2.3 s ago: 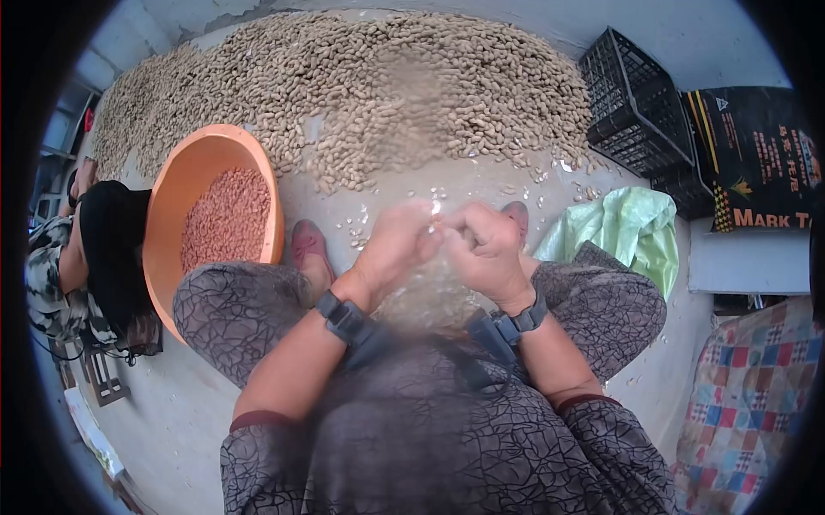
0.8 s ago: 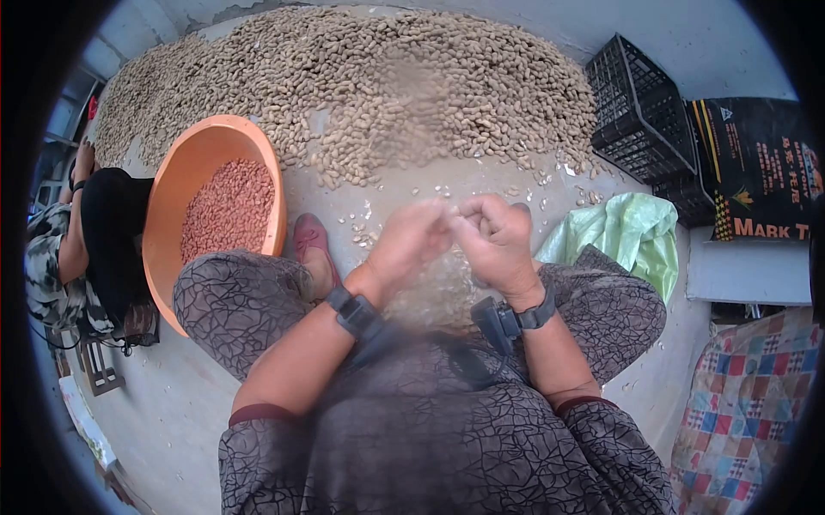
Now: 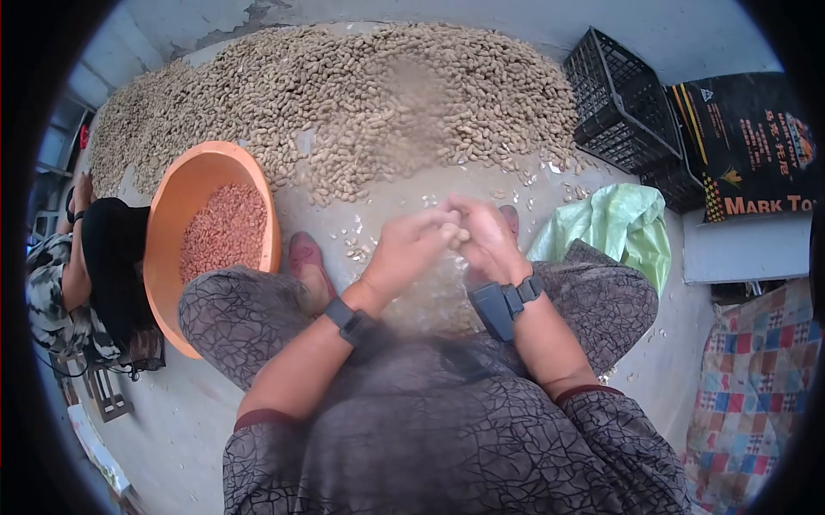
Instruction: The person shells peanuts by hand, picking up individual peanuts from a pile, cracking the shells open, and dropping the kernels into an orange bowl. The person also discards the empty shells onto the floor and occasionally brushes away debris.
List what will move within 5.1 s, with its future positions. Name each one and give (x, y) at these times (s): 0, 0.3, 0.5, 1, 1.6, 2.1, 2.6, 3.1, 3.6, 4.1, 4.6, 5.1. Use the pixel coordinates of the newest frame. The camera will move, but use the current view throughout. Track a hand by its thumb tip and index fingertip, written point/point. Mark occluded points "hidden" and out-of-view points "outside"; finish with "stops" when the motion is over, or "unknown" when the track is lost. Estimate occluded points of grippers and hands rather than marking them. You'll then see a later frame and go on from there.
peanut pod: (450, 230) (433, 213) (433, 218) (428, 205) hidden hidden (428, 208) (437, 214) (442, 226) (438, 227) (450, 218) (429, 231)
left hand: (450, 233)/(457, 226) (423, 200)/(434, 198) (427, 203)/(436, 202) (425, 200)/(438, 205) (446, 235)/(464, 231) (445, 228)/(464, 208) (418, 204)/(430, 197) (429, 206)/(439, 202) (433, 230)/(423, 232) (431, 220)/(427, 230) (395, 205)/(401, 217) (420, 210)/(438, 235)
right hand: (455, 196)/(442, 204) (441, 203)/(435, 211) (442, 210)/(436, 213) (434, 209)/(430, 205) (442, 217)/(427, 213) (438, 219)/(421, 220) (433, 215)/(426, 213) (441, 225)/(442, 234) (428, 242)/(434, 244) (435, 240)/(433, 246) (447, 228)/(449, 232) (430, 241)/(447, 239)

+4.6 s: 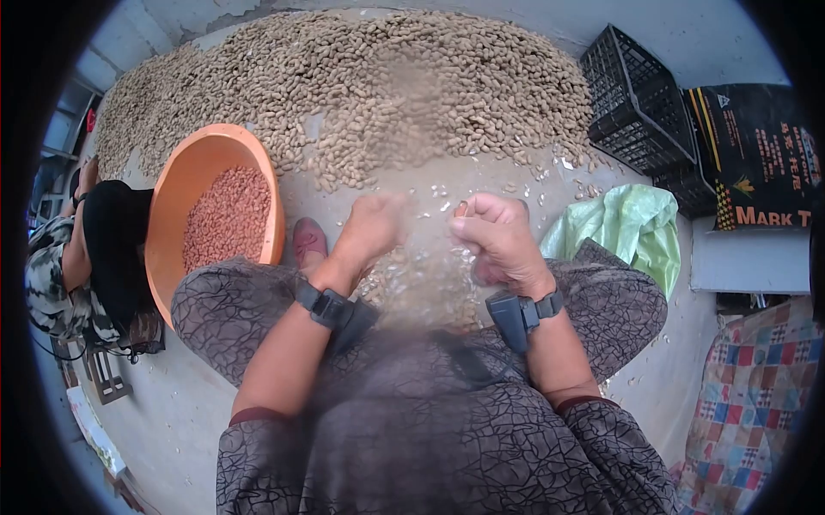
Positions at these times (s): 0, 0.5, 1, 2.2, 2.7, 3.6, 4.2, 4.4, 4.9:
peanut pod: (460, 210) (438, 223) hidden hidden hidden hidden hidden hidden hidden
peanut pod: hidden hidden (450, 224) (444, 221) (447, 219) (473, 206) hidden hidden hidden
left hand: (403, 194)/(409, 206) (429, 200)/(447, 227) (444, 221)/(445, 223) (447, 237)/(443, 237) (454, 240)/(447, 237) (443, 239)/(457, 238) (431, 220)/(447, 203) (432, 211)/(442, 193) (428, 206)/(437, 209)
right hand: (457, 221)/(459, 225) (438, 233)/(456, 232) (449, 232)/(452, 241) (448, 227)/(449, 227) (446, 225)/(453, 228) (466, 213)/(464, 220) (451, 227)/(448, 201) (446, 225)/(441, 202) (443, 224)/(442, 207)

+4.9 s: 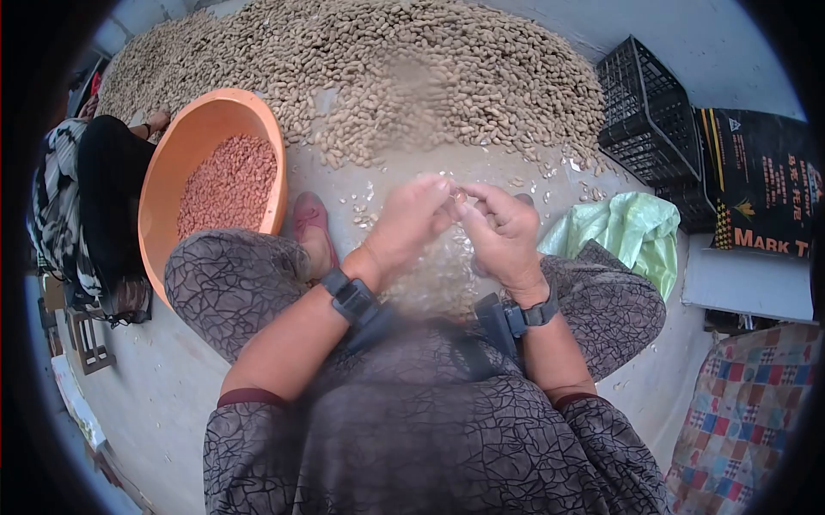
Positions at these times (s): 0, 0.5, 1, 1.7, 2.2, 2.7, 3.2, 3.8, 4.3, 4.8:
peanut pod: (460, 197) (460, 199) (469, 200) (483, 200) hidden hidden hidden hidden hidden hidden
left hand: (452, 185)/(460, 190) (453, 198)/(466, 199) (454, 206)/(476, 202) (435, 203)/(450, 200) (487, 224)/(495, 221) (468, 196)/(476, 206) (480, 214)/(496, 198) (482, 215)/(496, 222) (475, 212)/(493, 208) (460, 189)/(470, 207)
right hand: (466, 204)/(466, 187) (476, 209)/(467, 193) (478, 204)/(470, 193) (496, 191)/(485, 194) (493, 172)/(465, 200) (484, 197)/(481, 190) (475, 211)/(456, 197) (479, 198)/(463, 197) (468, 207)/(452, 201) (472, 199)/(469, 193)

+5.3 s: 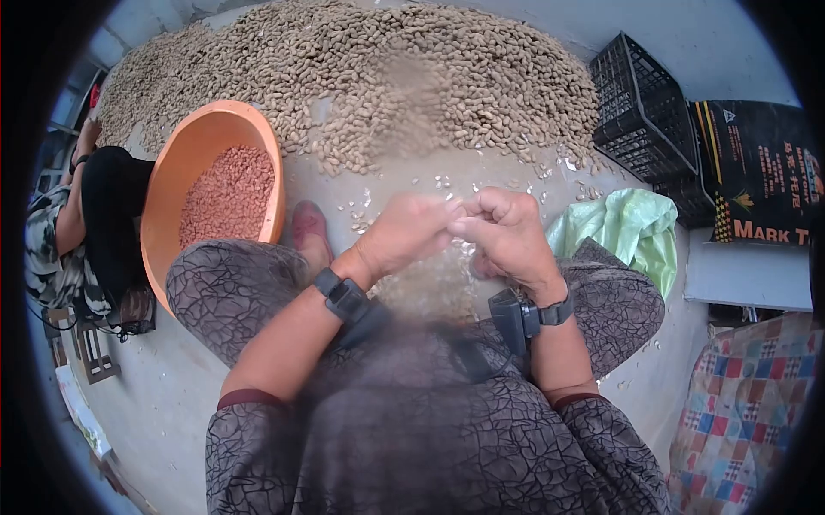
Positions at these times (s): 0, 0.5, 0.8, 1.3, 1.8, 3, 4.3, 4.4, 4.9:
peanut pod: (459, 212) (470, 198) (450, 205) (456, 203) (439, 158) hidden hidden hidden hidden
handful of unshelled peanuts: hidden hidden hidden hidden hidden (420, 141) (443, 180) (457, 185) (447, 203)
left hand: (457, 206)/(459, 232) (436, 184)/(447, 209) (438, 181)/(447, 213) (426, 176)/(433, 205) (387, 171)/(400, 180) (375, 140)/(389, 146) (391, 129)/(401, 140) (384, 129)/(392, 151) (426, 150)/(437, 160)
right hand: (458, 222)/(461, 222) (468, 201)/(465, 204) (457, 208)/(447, 206) (440, 206)/(448, 195) (446, 148)/(445, 153) (422, 126)/(413, 126) (439, 127)/(421, 148) (451, 136)/(427, 156) (435, 161)/(423, 168)

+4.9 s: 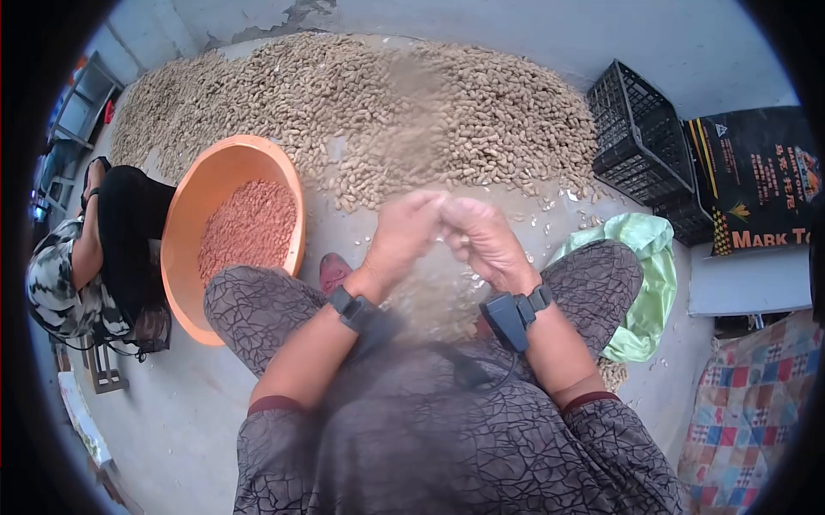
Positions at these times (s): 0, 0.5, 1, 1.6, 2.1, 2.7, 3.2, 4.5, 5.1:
handful of unshelled peanuts: (460, 239) (467, 237) (475, 256) hidden hidden hidden hidden hidden hidden
peanut pod: hidden (446, 205) (458, 219) (477, 214) (489, 191) (505, 162) (486, 154) (482, 161) (493, 164)
left hand: (442, 195)/(451, 203) (267, 175)/(240, 178) (455, 222)/(470, 215) (482, 233)/(496, 209) (511, 225)/(519, 225) (512, 185)/(526, 173) (484, 155)/(500, 158) (471, 153)/(484, 168) (484, 167)/(495, 168)
right hand: (450, 204)/(439, 210) (454, 200)/(440, 213) (467, 214)/(449, 224) (481, 211)/(454, 216) (497, 205)/(479, 213) (493, 170)/(486, 174) (478, 164)/(475, 176) (483, 168)/(482, 172) (501, 169)/(497, 174)

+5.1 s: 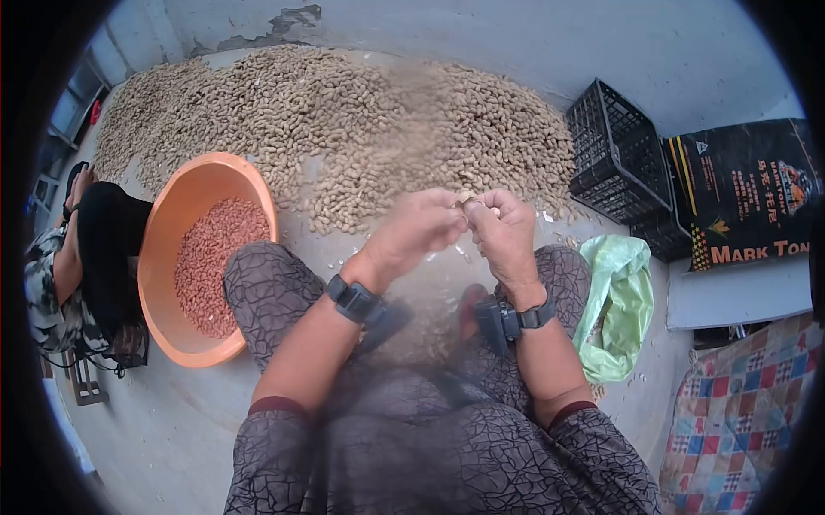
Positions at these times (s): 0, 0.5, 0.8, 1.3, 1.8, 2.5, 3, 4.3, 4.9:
peanut pod: (465, 200) (472, 184) (471, 178) hidden hidden hidden hidden hidden hidden
peanut pod: hidden hidden (471, 221) (458, 206) (465, 196) (447, 189) (463, 207) hidden (447, 202)
left hand: (456, 204)/(467, 204) (432, 198)/(444, 202) (459, 210)/(472, 214) (459, 210)/(459, 225) (457, 202)/(468, 190) (437, 181)/(446, 194) (471, 208)/(490, 207) (449, 204)/(466, 197) (433, 195)/(453, 192)
right hand: (473, 205)/(469, 210) (482, 194)/(475, 203) (481, 187)/(451, 210) (466, 202)/(458, 204) (477, 195)/(460, 199) (475, 191)/(459, 195) (460, 211)/(439, 205) (463, 201)/(455, 211) (460, 203)/(453, 210)

